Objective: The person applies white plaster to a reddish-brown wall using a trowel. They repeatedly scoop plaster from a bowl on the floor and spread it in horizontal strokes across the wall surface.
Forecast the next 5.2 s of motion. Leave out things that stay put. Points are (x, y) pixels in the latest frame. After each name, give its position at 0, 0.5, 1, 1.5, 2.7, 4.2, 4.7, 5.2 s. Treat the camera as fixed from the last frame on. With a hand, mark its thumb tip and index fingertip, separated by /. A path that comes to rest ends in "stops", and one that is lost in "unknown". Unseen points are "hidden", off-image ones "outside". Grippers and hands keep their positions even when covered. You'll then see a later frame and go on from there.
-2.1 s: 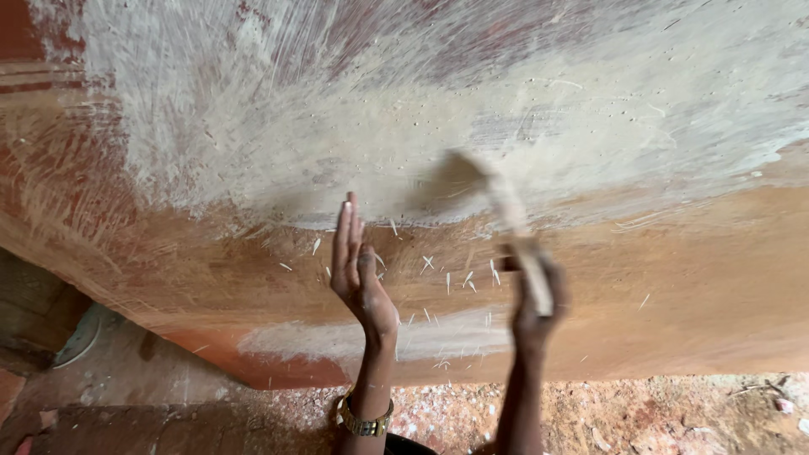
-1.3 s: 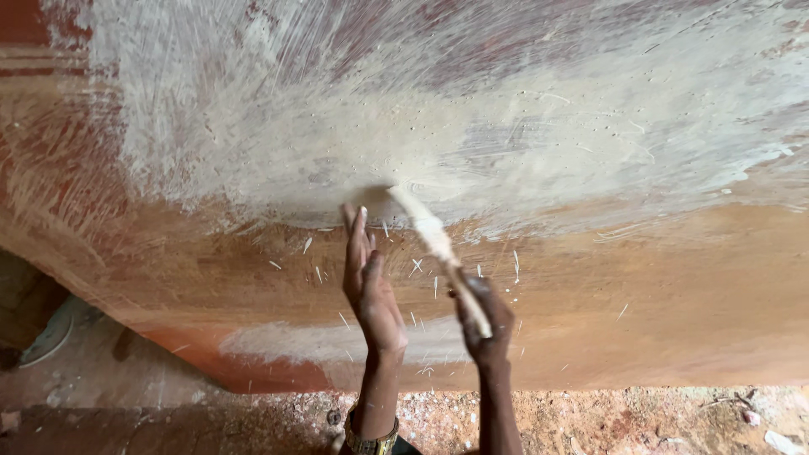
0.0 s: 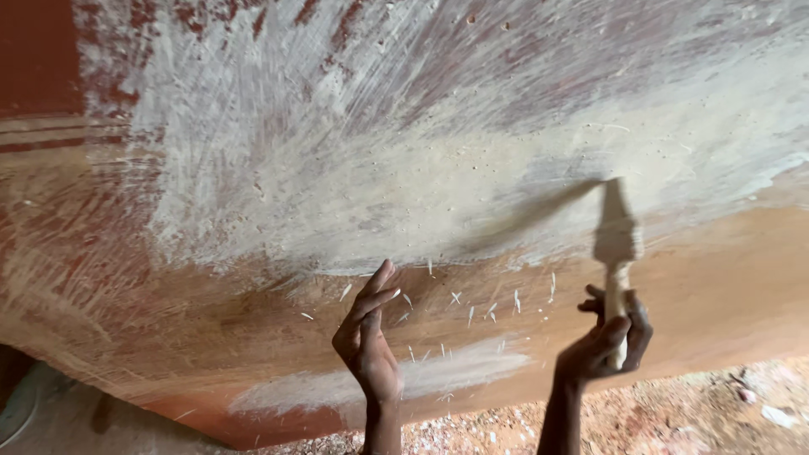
plaster-coated paint brush: (617, 259) (417, 292) (652, 224) (418, 260) (468, 215) (437, 269) (578, 241) (597, 228)
left hand: (374, 307)/(393, 292) (355, 313)/(368, 298) (367, 274)/(384, 253) (347, 270)/(347, 241) (326, 269)/(323, 249) (335, 298)/(308, 247) (393, 284)/(329, 216) (398, 245)/(328, 172)
right hand: (622, 318)/(623, 296) (438, 345)/(437, 327) (656, 290)/(666, 256) (444, 305)/(445, 290) (502, 266)/(490, 236) (462, 330)/(461, 305) (575, 298)/(582, 277) (617, 282)/(623, 267)

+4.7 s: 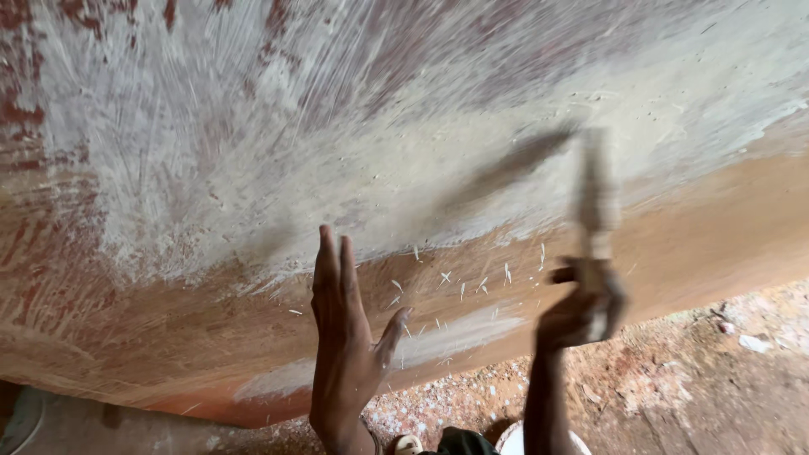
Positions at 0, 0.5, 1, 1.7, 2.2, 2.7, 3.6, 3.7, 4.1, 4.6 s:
plaster-coated paint brush: (595, 227) (615, 212) (532, 220) (641, 187) (514, 228) (581, 227) (558, 238) (526, 250) (512, 230) (575, 214)
left hand: (409, 302)/(331, 239) (412, 264)/(325, 192) (417, 269)/(368, 221) (408, 256)/(368, 215) (393, 267)/(364, 245) (412, 261)/(384, 236) (380, 263)/(358, 228) (368, 266)/(335, 232) (370, 265)/(338, 231) (392, 258)/(367, 221)
right hand: (596, 289)/(601, 264) (640, 270)/(643, 251) (550, 280)/(548, 266) (640, 247)/(641, 224) (537, 282)/(537, 263) (601, 283)/(565, 254) (583, 296)/(566, 264) (547, 317)/(535, 289) (534, 284)/(498, 268) (577, 274)/(564, 260)

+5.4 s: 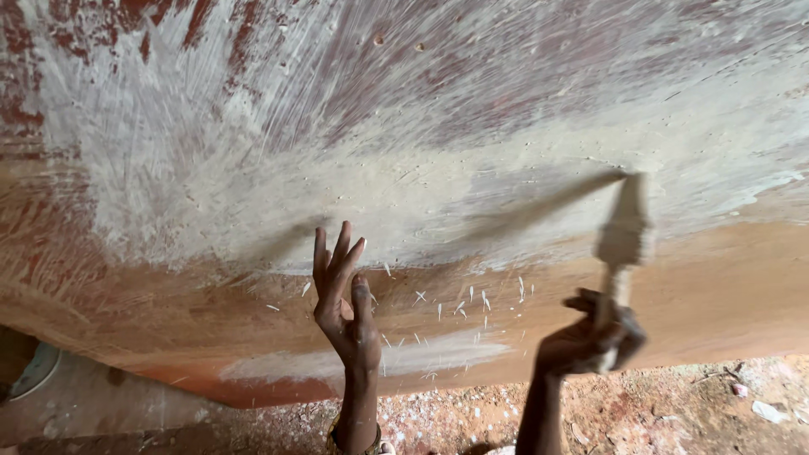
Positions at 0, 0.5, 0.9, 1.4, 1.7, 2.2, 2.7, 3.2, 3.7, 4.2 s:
plaster-coated paint brush: (621, 259) (468, 261) (641, 256) (607, 258) (606, 255) (591, 256) (498, 267) (596, 255) (568, 260) (517, 267)
left hand: (358, 275)/(359, 243) (328, 281)/(322, 250) (344, 279)/(336, 244) (352, 279)/(349, 242) (357, 282)/(355, 247) (360, 284)/(374, 255) (371, 289)/(369, 250) (388, 284)/(402, 263) (379, 282)/(390, 257) (351, 304)/(363, 282)
right hand: (615, 316)/(607, 315) (487, 315)/(475, 307) (622, 325)/(612, 301) (620, 307)/(602, 304) (600, 320)/(593, 299) (595, 315)/(591, 310) (508, 334)/(500, 319) (640, 300)/(621, 282) (568, 337)/(542, 300) (534, 316)/(514, 302)

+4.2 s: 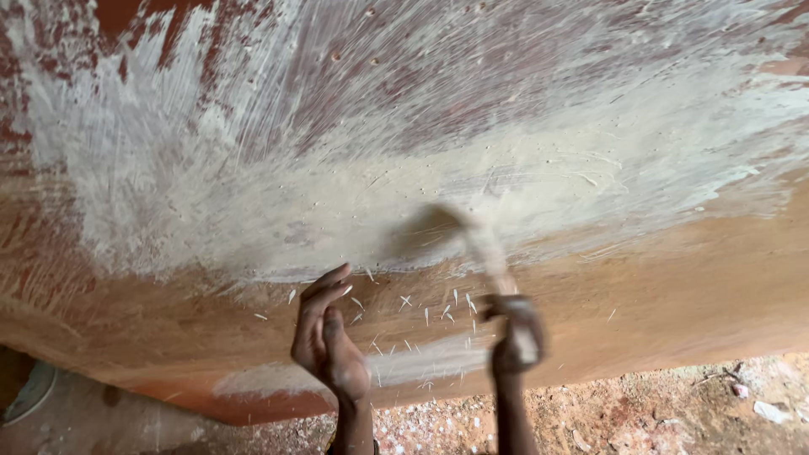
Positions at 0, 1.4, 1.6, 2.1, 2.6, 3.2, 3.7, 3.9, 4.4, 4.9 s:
plaster-coated paint brush: (496, 268) (469, 270) (319, 316) (506, 299) (310, 335) (434, 296) (385, 290) (459, 285) (349, 298) (542, 296)
left hand: (331, 306)/(342, 285) (237, 300)/(231, 267) (199, 326)/(194, 297) (209, 312)/(221, 285) (196, 338)/(199, 308) (225, 331)/(211, 297) (227, 323)/(206, 289) (213, 324)/(196, 289) (247, 312)/(233, 280) (310, 314)/(310, 275)
right hand: (514, 315)/(495, 303) (448, 310)/(435, 298) (334, 364)/(327, 351) (496, 352)/(507, 328) (311, 381)/(312, 367) (424, 340)/(420, 322) (385, 330)/(383, 319) (448, 336)/(450, 322) (356, 354)/(349, 345) (528, 346)/(533, 327)

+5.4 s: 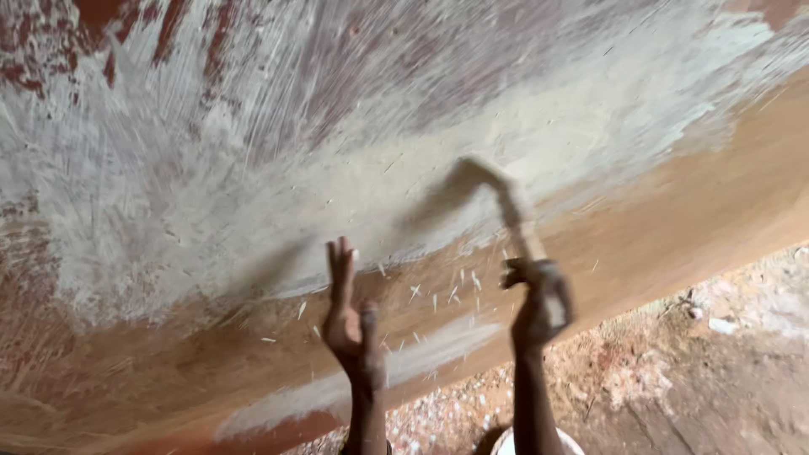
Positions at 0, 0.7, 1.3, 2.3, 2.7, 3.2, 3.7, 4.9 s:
plaster-coated paint brush: (520, 227) (525, 266) outside outside outside outside (605, 448) (500, 240)
left hand: (366, 300)/(349, 255) (415, 273)/(419, 244) (514, 381)/(518, 357) outside outside/(549, 452) outside/(515, 448) outside/(468, 422) (432, 339)/(364, 288)
right hand: (542, 274)/(517, 267) (546, 306)/(528, 301) outside outside outside outside (641, 452)/(610, 443) (542, 288)/(513, 280)

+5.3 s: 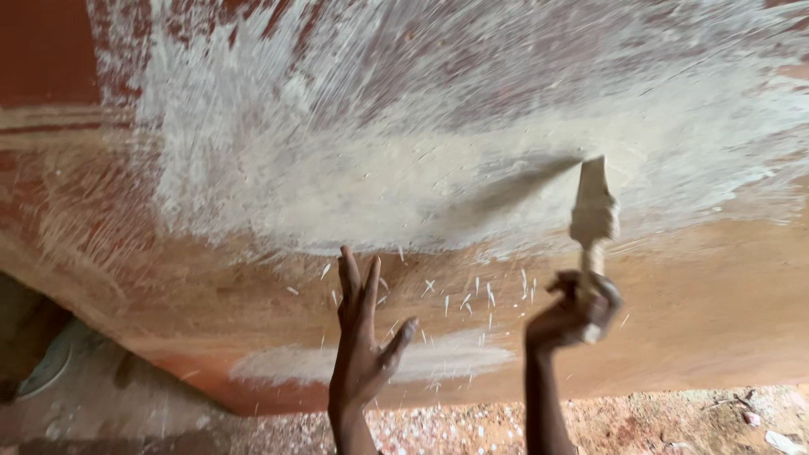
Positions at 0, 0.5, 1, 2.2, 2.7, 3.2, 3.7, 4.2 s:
plaster-coated paint brush: (593, 240) (437, 265) (588, 244) (543, 256) (547, 257) (547, 260) (558, 296) (540, 254)
left hand: (415, 321)/(371, 260) (401, 326)/(347, 256) (404, 316)/(367, 255) (625, 425)/(677, 408) (672, 431)/(731, 421) (657, 400)/(716, 397) (574, 250)/(604, 230) (387, 259)/(385, 234)
right hand: (602, 298)/(590, 278) (470, 305)/(454, 299) (599, 304)/(587, 287) (566, 309)/(556, 294) (573, 309)/(562, 295) (572, 309)/(562, 294) (579, 322)/(568, 305) (536, 296)/(534, 296)

